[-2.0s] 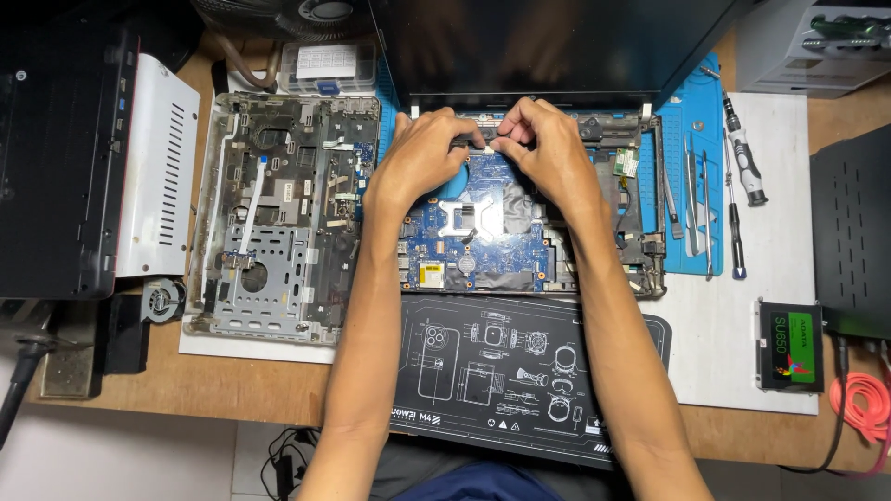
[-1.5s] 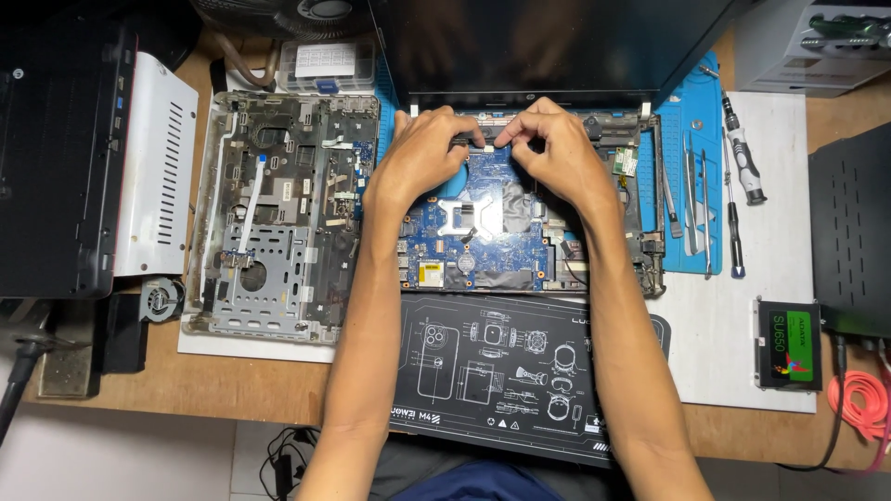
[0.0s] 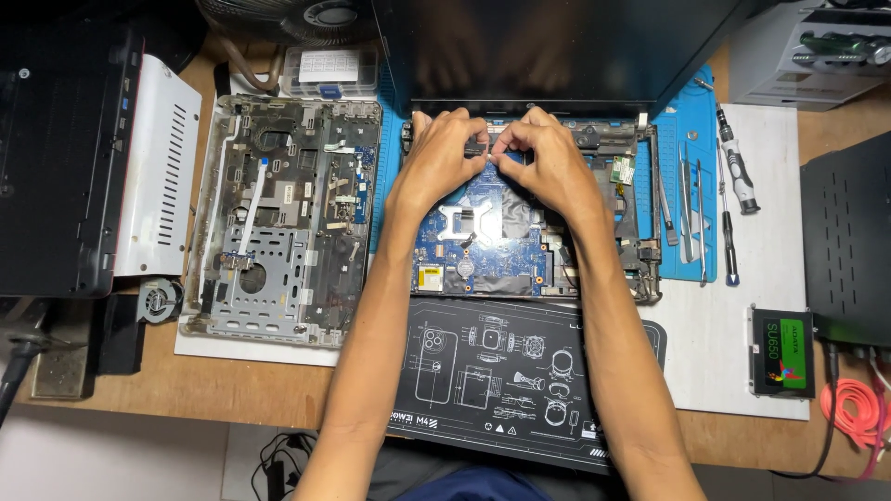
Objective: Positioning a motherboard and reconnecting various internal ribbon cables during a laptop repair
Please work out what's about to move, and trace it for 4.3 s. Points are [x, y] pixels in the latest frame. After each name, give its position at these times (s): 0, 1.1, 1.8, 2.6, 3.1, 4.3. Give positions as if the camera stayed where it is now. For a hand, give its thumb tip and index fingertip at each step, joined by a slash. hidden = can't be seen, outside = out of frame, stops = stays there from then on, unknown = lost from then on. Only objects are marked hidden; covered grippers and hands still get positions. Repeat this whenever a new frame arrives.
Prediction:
black display cable: [473, 149] [451, 154] stops
left hand: [485, 160]/[475, 154] [412, 139]/[415, 131] [406, 141]/[414, 140] [413, 150]/[418, 141] [418, 151]/[416, 139] [422, 149]/[419, 145]
right hand: [495, 163]/[500, 155] [473, 171]/[481, 152] [483, 156]/[490, 141] stops

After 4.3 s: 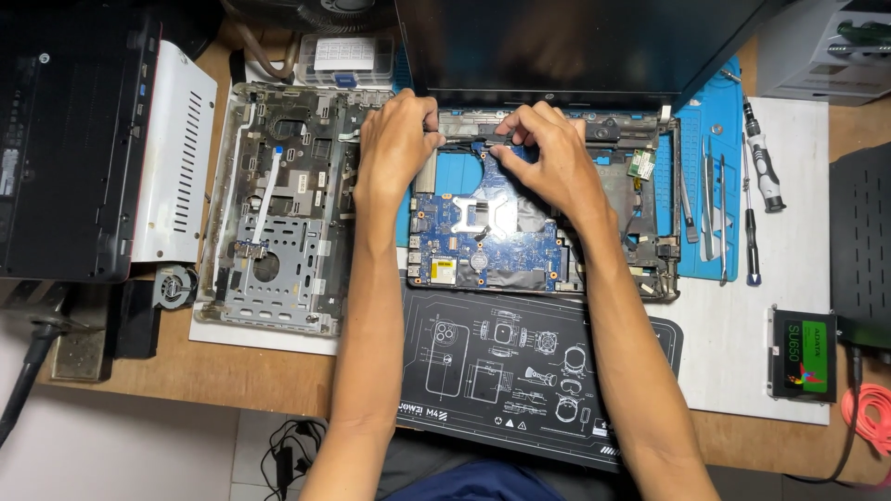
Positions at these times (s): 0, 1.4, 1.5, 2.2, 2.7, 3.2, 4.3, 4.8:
black display cable: [464, 142] [462, 142] [462, 143] [464, 142] [468, 143] [469, 146] [470, 149] [486, 145]
left hand: [437, 140]/[434, 136] [436, 139]/[427, 136] [441, 140]/[427, 135] [446, 142]/[446, 126] [469, 153]/[474, 156] [467, 155]/[477, 154] [472, 163]/[475, 150] [478, 170]/[479, 153]
right hand: [496, 154]/[503, 137] [491, 152]/[499, 141] [491, 153]/[499, 141] [495, 162]/[501, 147] [500, 152]/[503, 145] [514, 151]/[504, 147] [511, 152]/[502, 145] [511, 148]/[504, 156]

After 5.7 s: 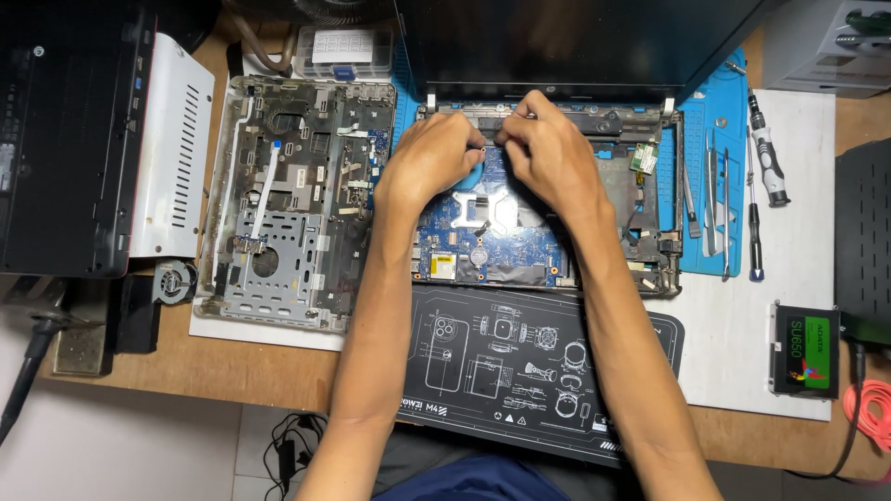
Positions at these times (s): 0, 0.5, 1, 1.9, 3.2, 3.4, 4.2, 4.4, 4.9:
black display cable: [489, 139] [491, 136] [491, 137] [491, 136] [478, 134] [480, 134] [462, 140] stops
left hand: [472, 155]/[476, 160] [464, 142]/[473, 151] [475, 139]/[477, 140] [480, 145]/[477, 142] [462, 128]/[465, 134] [467, 131]/[471, 136] [450, 123]/[461, 124] [424, 112]/[429, 116] [419, 120]/[426, 130]
right hand: [512, 139]/[505, 149] [518, 129]/[509, 140] [503, 144]/[504, 138] [497, 147]/[503, 140] [504, 144]/[502, 126] [510, 140]/[503, 130] [510, 133]/[502, 137] [508, 138]/[493, 133] [494, 143]/[491, 138]

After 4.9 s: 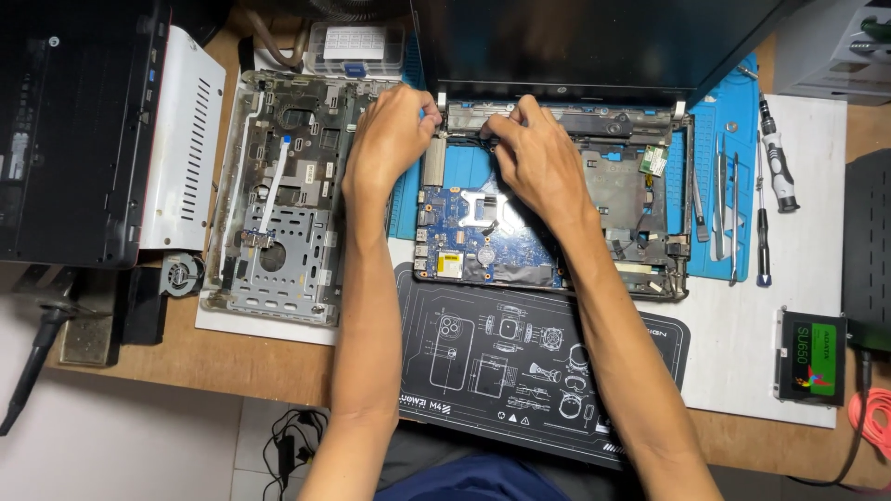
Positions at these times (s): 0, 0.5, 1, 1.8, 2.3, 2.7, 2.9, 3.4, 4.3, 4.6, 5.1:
right hand: [502, 142]/[499, 137] [505, 140]/[492, 134] [507, 140]/[491, 134] [502, 143]/[486, 134] [494, 149]/[468, 134] [496, 149]/[462, 132] [491, 150]/[462, 133] [482, 153]/[465, 135] stops

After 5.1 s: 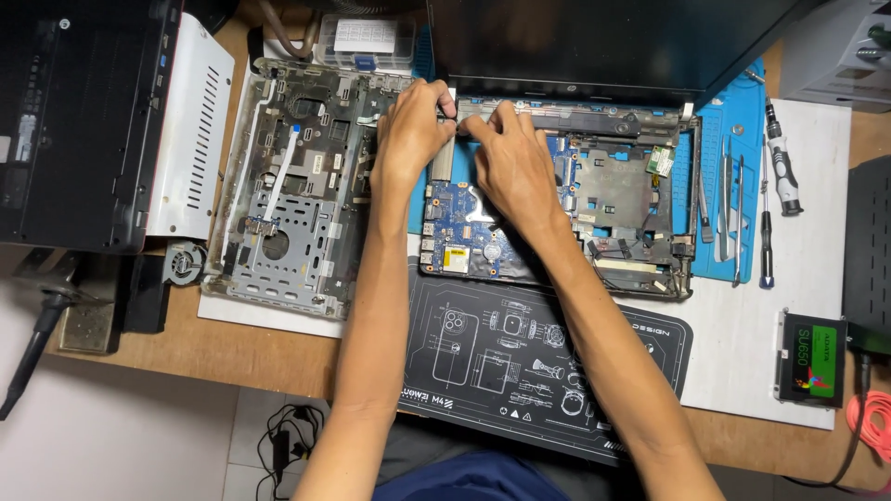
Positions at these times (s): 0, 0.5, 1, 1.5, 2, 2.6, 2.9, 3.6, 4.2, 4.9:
black display cable: [464, 136] [464, 136] [468, 136] [468, 136] [473, 136] [484, 140] [489, 139] [471, 137] stops
left hand: [446, 126]/[448, 117] [449, 124]/[448, 118] [452, 124]/[447, 118] [462, 127]/[449, 115] [459, 125]/[456, 117] [474, 124]/[464, 120] [489, 127]/[475, 125] [556, 161]/[546, 148] [575, 184]/[566, 164] [575, 186]/[563, 169]
right hand: [488, 146]/[472, 133] [487, 143]/[477, 132] [497, 139]/[483, 131] [496, 138]/[487, 132] [496, 140]/[488, 132] [553, 114]/[537, 108] [596, 116]/[581, 109] [659, 186]/[678, 194] [648, 190]/[675, 199] [648, 193]/[666, 209]

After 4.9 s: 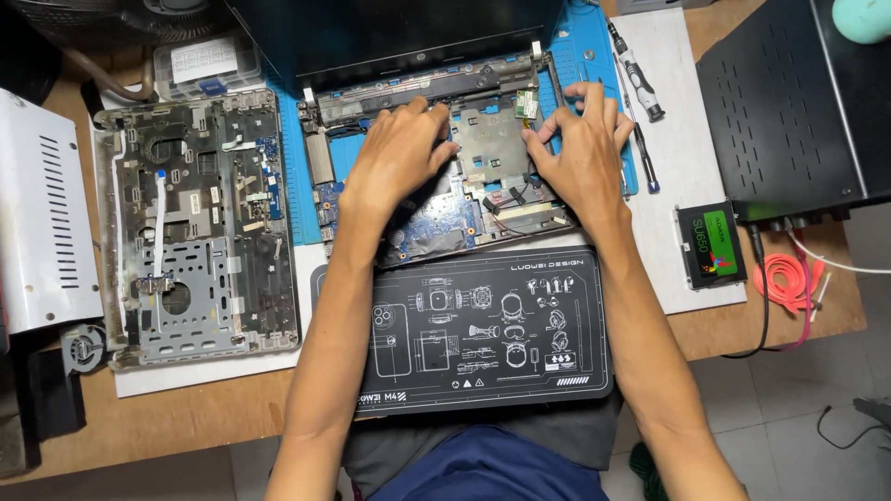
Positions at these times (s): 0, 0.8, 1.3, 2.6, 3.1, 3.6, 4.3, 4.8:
left hand: [455, 148]/[438, 136] [595, 205]/[584, 203] [636, 235]/[627, 228] [615, 225]/[608, 219] [591, 212]/[587, 205] [507, 142]/[526, 122] [510, 118]/[538, 108] [522, 124]/[536, 109]
right hand: [523, 135]/[544, 146] [638, 214]/[634, 213] [702, 231]/[695, 225] [663, 230]/[657, 226] [632, 189]/[635, 188] [569, 148]/[572, 151] [552, 142]/[554, 143] [551, 142]/[553, 140]

